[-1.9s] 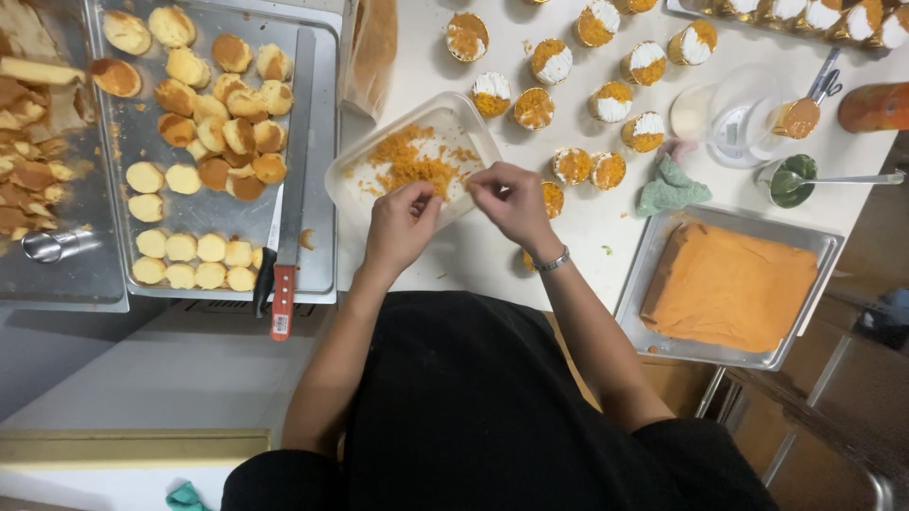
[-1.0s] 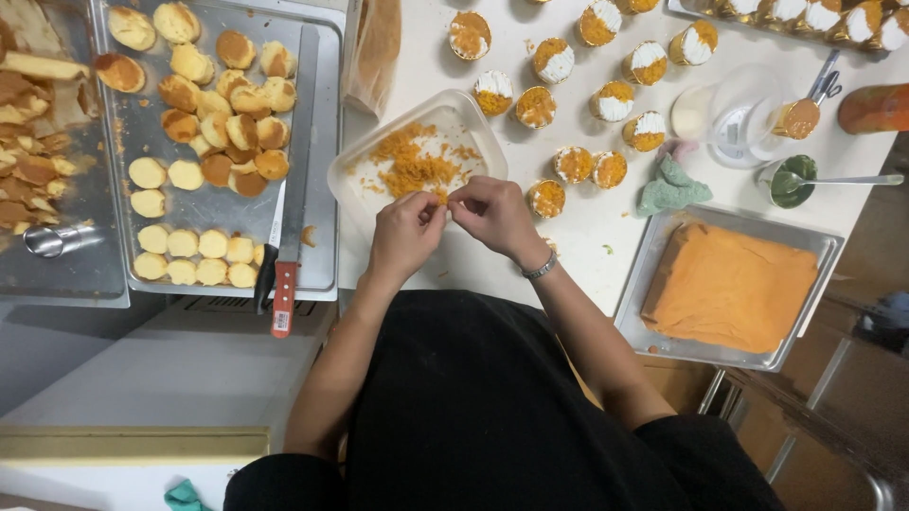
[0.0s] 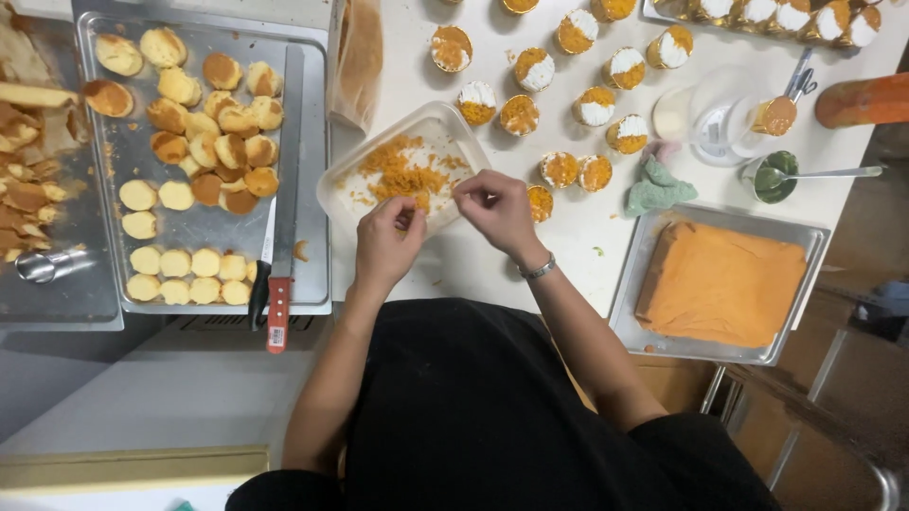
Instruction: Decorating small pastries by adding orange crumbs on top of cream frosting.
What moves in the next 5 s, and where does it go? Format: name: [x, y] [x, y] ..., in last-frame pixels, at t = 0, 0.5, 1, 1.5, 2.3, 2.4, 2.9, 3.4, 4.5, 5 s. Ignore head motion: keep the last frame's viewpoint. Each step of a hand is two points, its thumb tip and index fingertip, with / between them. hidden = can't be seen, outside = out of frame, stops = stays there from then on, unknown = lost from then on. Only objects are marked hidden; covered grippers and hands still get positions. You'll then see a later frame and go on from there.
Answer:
clump of orange crumbs: [406, 216] [435, 202] [394, 218] [400, 216] [436, 197] [436, 199] [426, 206] [411, 215] [433, 199] [439, 201]
left hand: [423, 210]/[416, 204] [441, 209]/[434, 203] [413, 211]/[408, 206] [421, 208]/[412, 205] [444, 200]/[440, 197] [443, 200]/[438, 197] [444, 200]/[438, 195] [431, 204]/[425, 201] [440, 201]/[436, 195] [441, 205]/[438, 196]
right hand: [461, 197]/[458, 194] [452, 206]/[450, 203] [551, 97]/[552, 97] [553, 81]/[557, 78] [454, 194]/[455, 191] [454, 197]/[456, 191] [465, 192]/[462, 192] [575, 67]/[580, 66] [458, 191]/[455, 186] [466, 191]/[464, 186]

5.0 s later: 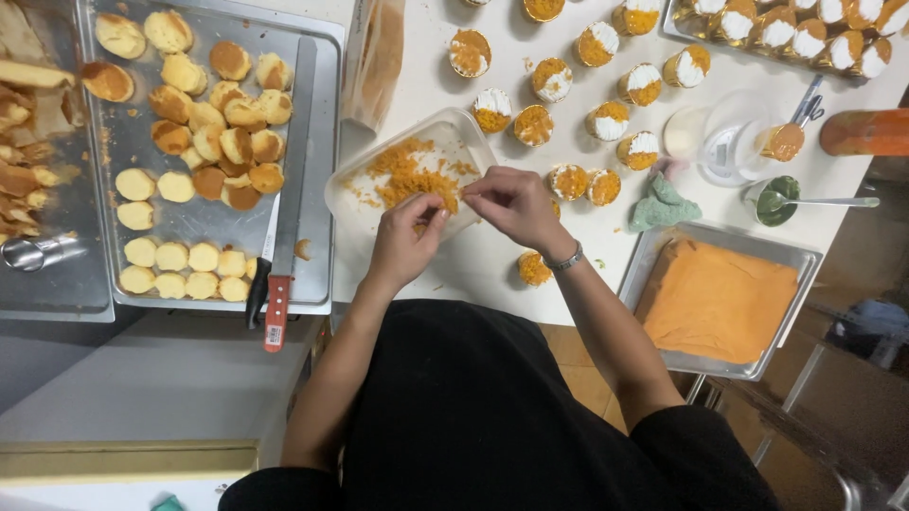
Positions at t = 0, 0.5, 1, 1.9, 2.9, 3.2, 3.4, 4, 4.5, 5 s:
clump of orange crumbs: [443, 207] [421, 220] [414, 225] [415, 221] [424, 214] [410, 219] [409, 222] [409, 224] [411, 221] [441, 203]
left hand: [445, 211]/[442, 202] [438, 211]/[435, 201] [433, 213]/[429, 204] [434, 211]/[430, 204] [439, 207]/[435, 206] [428, 206]/[426, 205] [427, 211]/[425, 208] [427, 210]/[424, 207] [430, 209]/[427, 207] [443, 205]/[442, 200]
right hand: [471, 198]/[469, 193] [502, 181]/[499, 183] [566, 94]/[566, 97] [577, 81]/[572, 72] [474, 199]/[470, 193] [532, 143]/[527, 141] [564, 104]/[564, 103] [566, 93]/[573, 87] [570, 101]/[556, 92] [458, 205]/[455, 199]

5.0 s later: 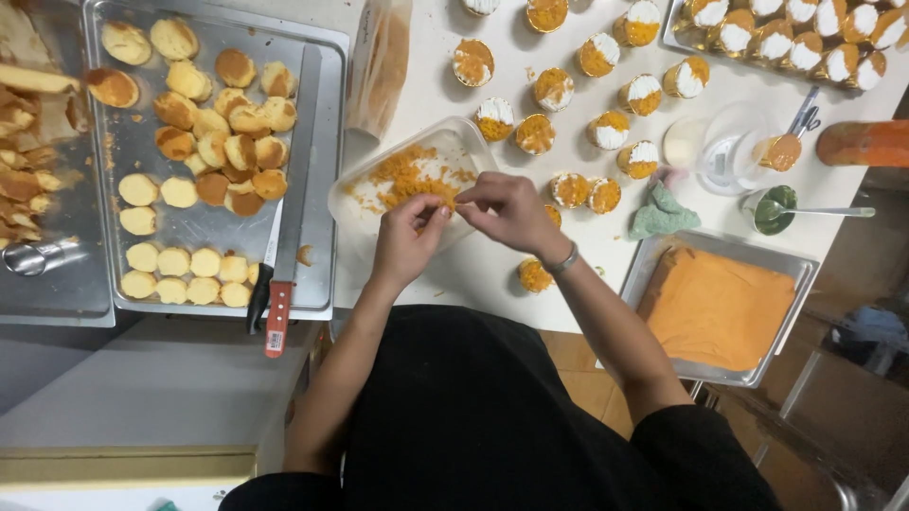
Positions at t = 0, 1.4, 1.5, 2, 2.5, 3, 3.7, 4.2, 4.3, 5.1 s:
clump of orange crumbs: [445, 207] [416, 229] [414, 229] [413, 229] [440, 219] [429, 221] [419, 229] [417, 230] [417, 229] [446, 215]
left hand: [447, 210]/[445, 204] [432, 219]/[429, 211] [431, 219]/[428, 211] [431, 219]/[429, 211] [451, 215]/[449, 210] [445, 213]/[441, 209] [439, 217]/[435, 214] [437, 217]/[435, 214] [438, 217]/[435, 214] [451, 214]/[447, 218]
right hand: [461, 210]/[458, 204] [572, 102]/[574, 102] [573, 98]/[576, 92] [574, 102]/[572, 99] [471, 218]/[468, 211] [486, 213]/[486, 210] [557, 115]/[561, 114] [562, 116]/[568, 115] [561, 116]/[565, 114] [460, 222]/[458, 213]

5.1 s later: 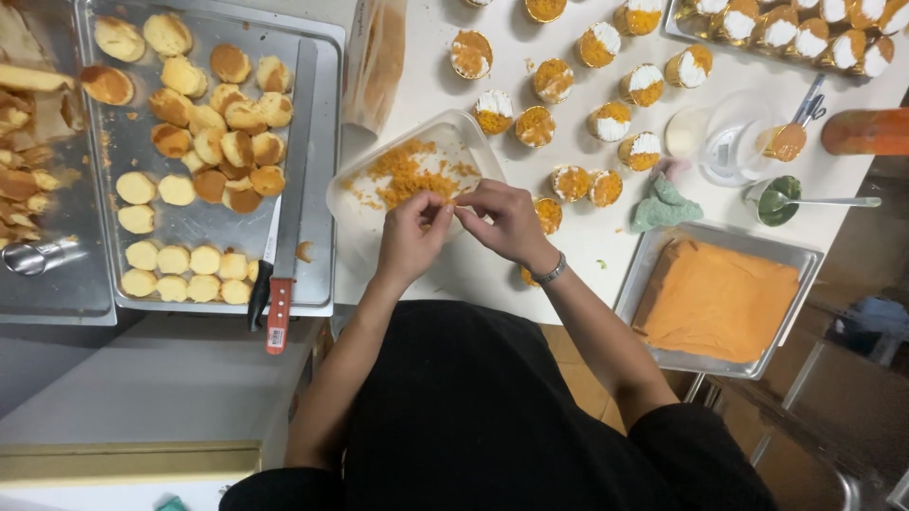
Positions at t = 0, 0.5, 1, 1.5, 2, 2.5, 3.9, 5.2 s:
clump of orange crumbs: [446, 207] [441, 213] [438, 218] [429, 221] [437, 217] [459, 217] [427, 215] [459, 219]
right hand: [459, 214]/[458, 205] [477, 203]/[476, 200] [483, 200]/[481, 200] [550, 96]/[560, 96] [538, 144]/[536, 145] [472, 217]/[475, 210] [524, 154]/[521, 156] [470, 216]/[472, 210]

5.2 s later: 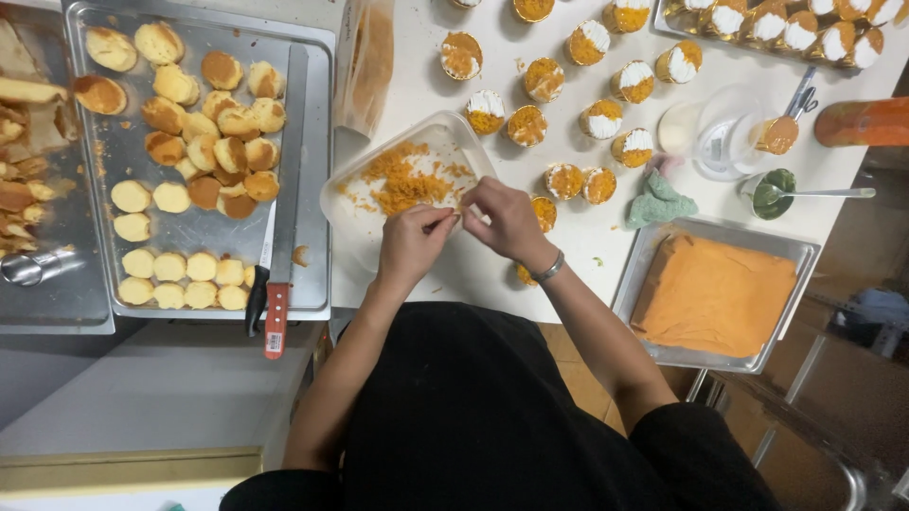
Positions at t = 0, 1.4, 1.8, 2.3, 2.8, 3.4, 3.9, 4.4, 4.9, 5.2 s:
clump of orange crumbs: [453, 216] [418, 223] [417, 224] [414, 218] [412, 198] [434, 190] [429, 192] [428, 188] [440, 185] [437, 185]
left hand: [452, 219]/[449, 210] [430, 219]/[429, 205] [430, 222]/[423, 218] [421, 216]/[416, 211] [426, 216]/[425, 199] [431, 196]/[429, 190] [424, 201]/[426, 197] [425, 196]/[424, 191] stops
right hand: [464, 212]/[466, 206] [558, 102]/[559, 100] [566, 109]/[565, 103] [567, 120]/[563, 103] [539, 144]/[528, 131] [442, 201]/[441, 186] [436, 198]/[436, 191] [458, 184]/[455, 182] [460, 192]/[454, 182] [462, 182]/[461, 171]

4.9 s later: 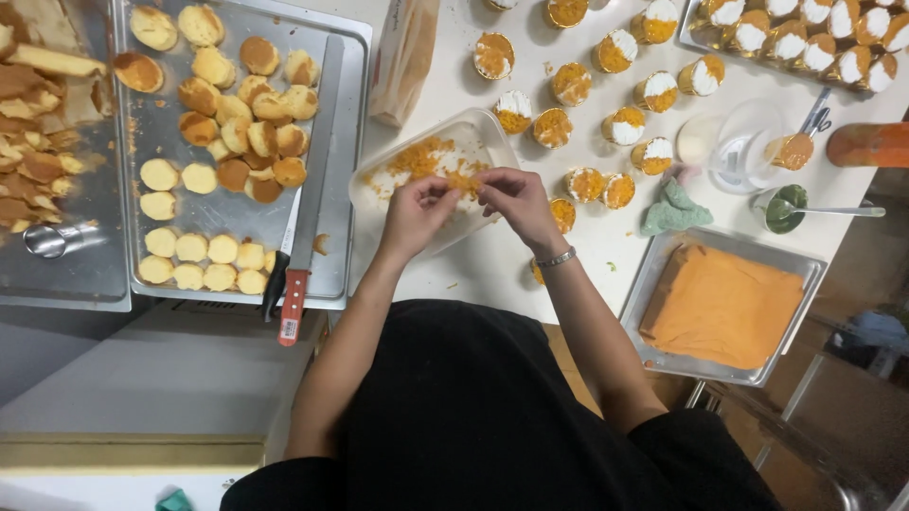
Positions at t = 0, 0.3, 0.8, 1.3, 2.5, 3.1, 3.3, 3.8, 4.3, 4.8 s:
clump of orange crumbs: [462, 183] [459, 183] [456, 183] [457, 184] [453, 200] [453, 197] stops
right hand: [481, 191]/[476, 181] [484, 182]/[484, 171] [485, 184]/[489, 166] [476, 186]/[481, 164] [463, 203]/[473, 178] [468, 198]/[472, 183] [471, 193]/[474, 180] [458, 205]/[463, 192] [460, 203]/[462, 187] [468, 193]/[475, 180]

